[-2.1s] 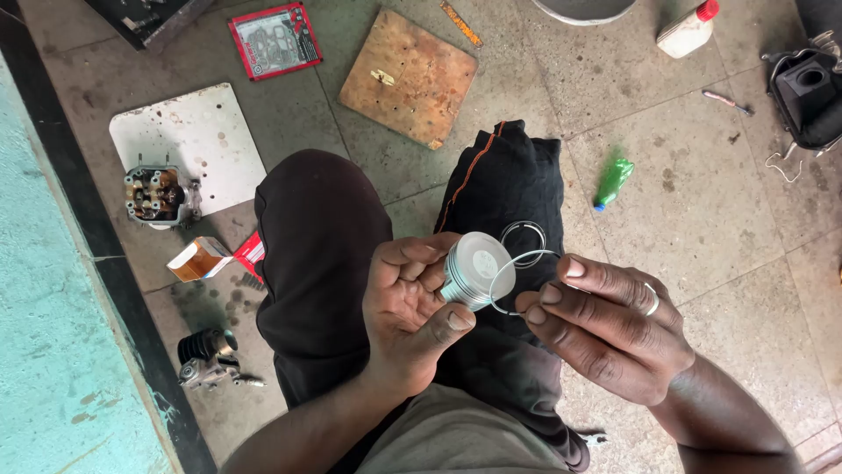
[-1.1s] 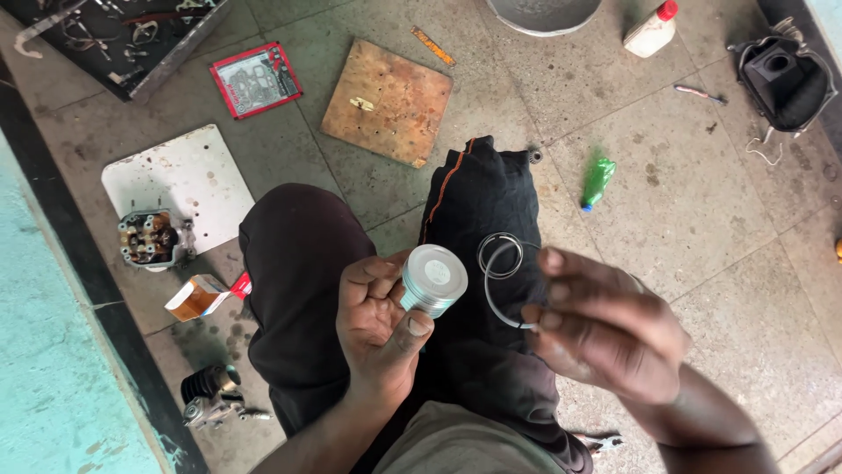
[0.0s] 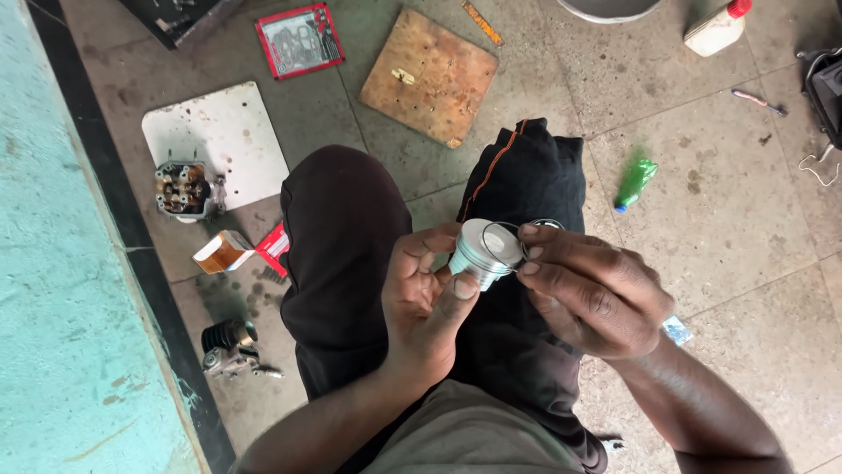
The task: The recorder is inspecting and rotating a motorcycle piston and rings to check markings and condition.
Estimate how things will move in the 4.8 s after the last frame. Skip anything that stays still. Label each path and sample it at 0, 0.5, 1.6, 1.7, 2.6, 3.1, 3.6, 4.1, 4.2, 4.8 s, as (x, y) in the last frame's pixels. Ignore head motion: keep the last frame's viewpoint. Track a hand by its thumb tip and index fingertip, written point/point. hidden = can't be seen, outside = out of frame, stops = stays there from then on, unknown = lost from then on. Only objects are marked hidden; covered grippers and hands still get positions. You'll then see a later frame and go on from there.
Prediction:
thin metal piston ring: (509, 245) (504, 246) (527, 238) (527, 238) (505, 245) stops
left hand: (471, 283)/(454, 242) (476, 285)/(453, 240) (504, 307)/(448, 260) (506, 310)/(451, 263) (480, 287)/(452, 239) (477, 291)/(454, 241) (480, 292)/(454, 243) (478, 291)/(455, 241) (475, 288)/(454, 239) (470, 286)/(455, 238)
right hand: (514, 275)/(530, 264) (504, 286)/(518, 275) (552, 251)/(571, 238) (552, 252)/(569, 240) (517, 286)/(523, 277) (510, 287)/(520, 279) (512, 285)/(522, 276) (511, 288)/(524, 274) (517, 296)/(528, 278) (508, 297)/(521, 283)

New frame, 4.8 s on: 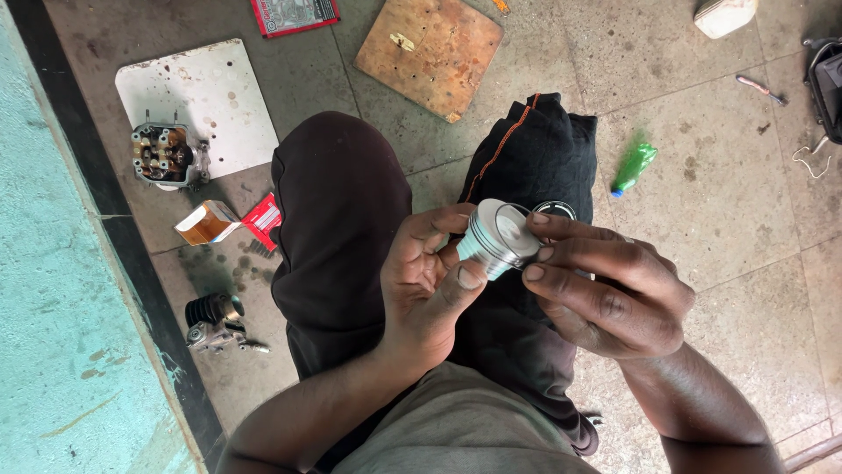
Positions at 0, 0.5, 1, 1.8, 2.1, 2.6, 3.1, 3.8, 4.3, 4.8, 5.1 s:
silver piston: (497, 237) (496, 261) (496, 241) (492, 241) (493, 241) (491, 240) (489, 239) (485, 240) (491, 240) (501, 241) (507, 250)
thin metal piston ring: (521, 233) (541, 267) (512, 242) (506, 241) (505, 240) (505, 236) (504, 239) (498, 237) (505, 235) (516, 235) (524, 245)
left hand: (477, 274)/(463, 222) (457, 287)/(465, 230) (475, 284)/(461, 235) (472, 284)/(458, 229) (473, 287)/(456, 230) (468, 274)/(459, 223) (459, 263)/(463, 218) (453, 263)/(455, 218) (456, 279)/(448, 232) (476, 282)/(462, 235) (482, 294)/(461, 240)
right hand: (517, 287)/(532, 273) (537, 317)/(551, 310) (503, 290)/(520, 284) (498, 288)/(511, 286) (496, 282)/(513, 278) (506, 280)/(515, 278) (502, 284)/(515, 278) (504, 282)/(511, 274) (503, 289)/(528, 269) (527, 276)/(551, 258) (532, 300)/(559, 263)

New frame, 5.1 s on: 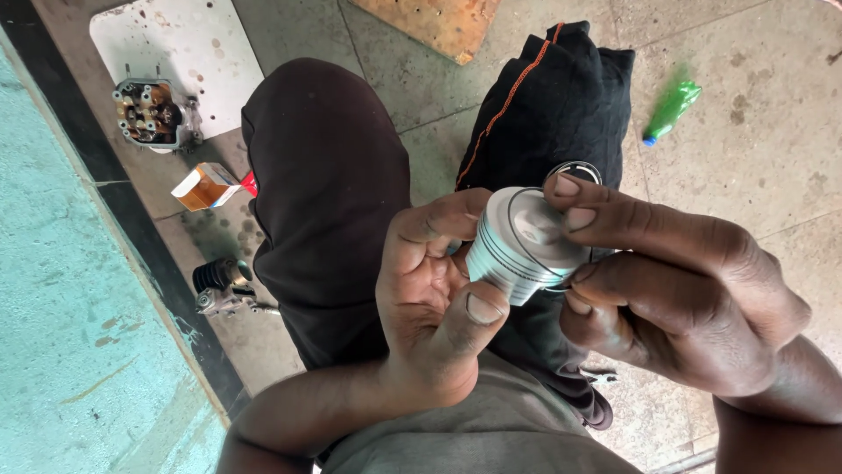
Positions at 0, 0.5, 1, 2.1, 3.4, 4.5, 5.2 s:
silver piston: (525, 244) (530, 250) (535, 257) (527, 257) (517, 258) (529, 268) (519, 297)
thin metal piston ring: (546, 237) (553, 247) (558, 250) (551, 256) (530, 259) (542, 272) (523, 302)
left hand: (494, 296)/(470, 230) (501, 311)/(465, 222) (505, 323)/(468, 233) (505, 325)/(447, 229) (488, 306)/(481, 202) (503, 333)/(508, 224) (481, 333)/(520, 241)
right hand: (555, 304)/(589, 260) (559, 311)/(595, 270) (556, 306)/(602, 274) (559, 302)/(596, 279) (549, 322)/(573, 266) (553, 348)/(499, 299) (567, 397)/(508, 298)

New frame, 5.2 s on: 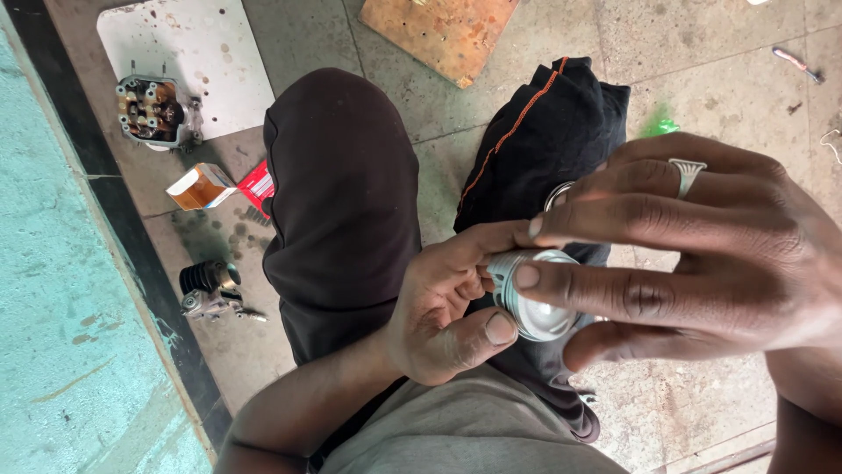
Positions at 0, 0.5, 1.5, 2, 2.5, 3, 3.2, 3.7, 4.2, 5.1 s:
silver piston: (537, 295) (541, 304) (540, 286) (544, 290) (541, 279) (525, 246) (530, 239) (520, 248) (518, 242) (513, 238)
thin metal piston ring: (543, 298) (549, 307) (554, 288) (557, 292) (552, 282) (527, 248) (532, 239) (525, 249) (524, 244) (518, 238)
left hand: (502, 325)/(537, 244) (496, 325)/(547, 255) (528, 332)/(534, 246) (527, 333)/(540, 257) (533, 324)/(542, 248) (491, 252)/(513, 205) (518, 277)/(526, 189) (484, 270)/(510, 200) (484, 263)/(509, 209) (476, 261)/(508, 202)
right hand: (580, 388)/(534, 291) (590, 370)/(544, 279) (573, 258)/(576, 245) (589, 257)/(577, 252) (587, 244)/(568, 250) (559, 230)/(560, 212) (563, 224)/(565, 215) (543, 315)/(553, 211) (534, 304)/(551, 209) (514, 280)/(557, 200)

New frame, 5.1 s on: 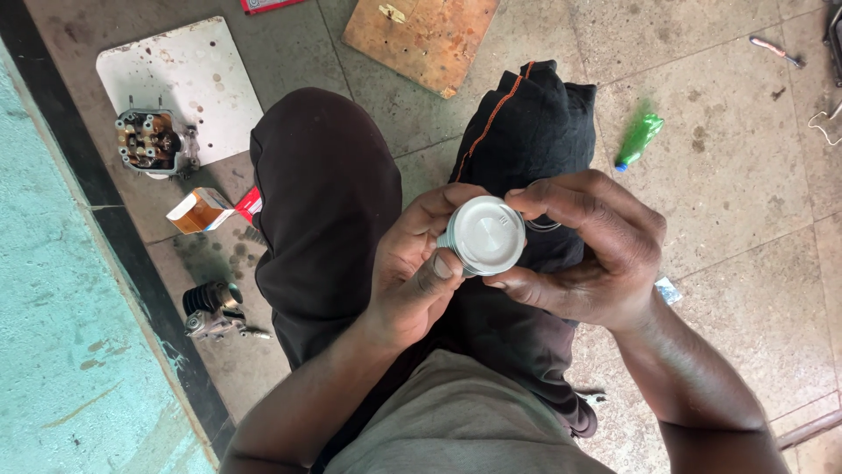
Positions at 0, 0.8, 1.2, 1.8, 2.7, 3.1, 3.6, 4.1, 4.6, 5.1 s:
silver piston: (484, 237) (465, 211) (466, 212) (473, 229) (478, 228) (479, 230) (491, 216) (484, 214) (490, 222) (501, 233)
thin metal piston ring: (488, 237) (466, 214) (467, 213) (475, 231) (481, 230) (480, 231) hidden hidden hidden hidden
left hand: (446, 262)/(478, 203) (407, 212)/(459, 178) (447, 252)/(453, 172) (459, 274)/(447, 198) (467, 271)/(452, 200) (466, 274)/(452, 200) (479, 261)/(453, 195) (479, 256)/(451, 200) (465, 242)/(470, 192) (449, 230)/(491, 216)
right hand: (489, 277)/(524, 197) (475, 249)/(503, 193) (467, 268)/(511, 192) (474, 279)/(520, 209) (487, 280)/(524, 221) (486, 283)/(524, 224) (516, 254)/(532, 215) (532, 227)/(525, 215) (541, 226)/(545, 218) (541, 277)/(541, 201)

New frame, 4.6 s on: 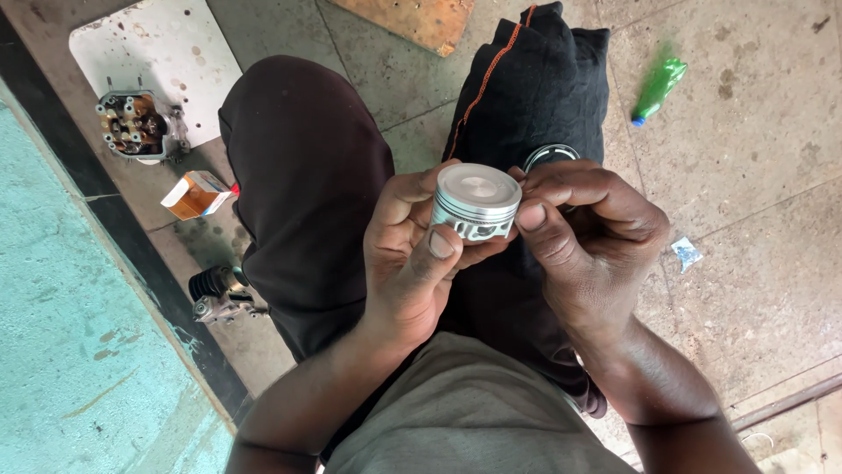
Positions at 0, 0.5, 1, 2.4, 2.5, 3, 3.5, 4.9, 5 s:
silver piston: (476, 204) (491, 215) (510, 245) (536, 240) (538, 238) (543, 227) (549, 223) (539, 245) (527, 244)
left hand: (448, 229)/(454, 172) (432, 215)/(481, 196) (463, 266)/(470, 199) (547, 309)/(484, 244) (550, 311)/(482, 250) (536, 301)/(485, 249) (516, 283)/(463, 238) (562, 326)/(452, 184) (560, 301)/(445, 176)
right hand: (531, 207)/(538, 198) (533, 263)/(528, 181) (539, 280)/(507, 203) (591, 251)/(513, 183) (593, 249)/(519, 179) (590, 258)/(541, 161) (562, 267)/(590, 162) (508, 300)/(643, 256) (498, 300)/(628, 253)

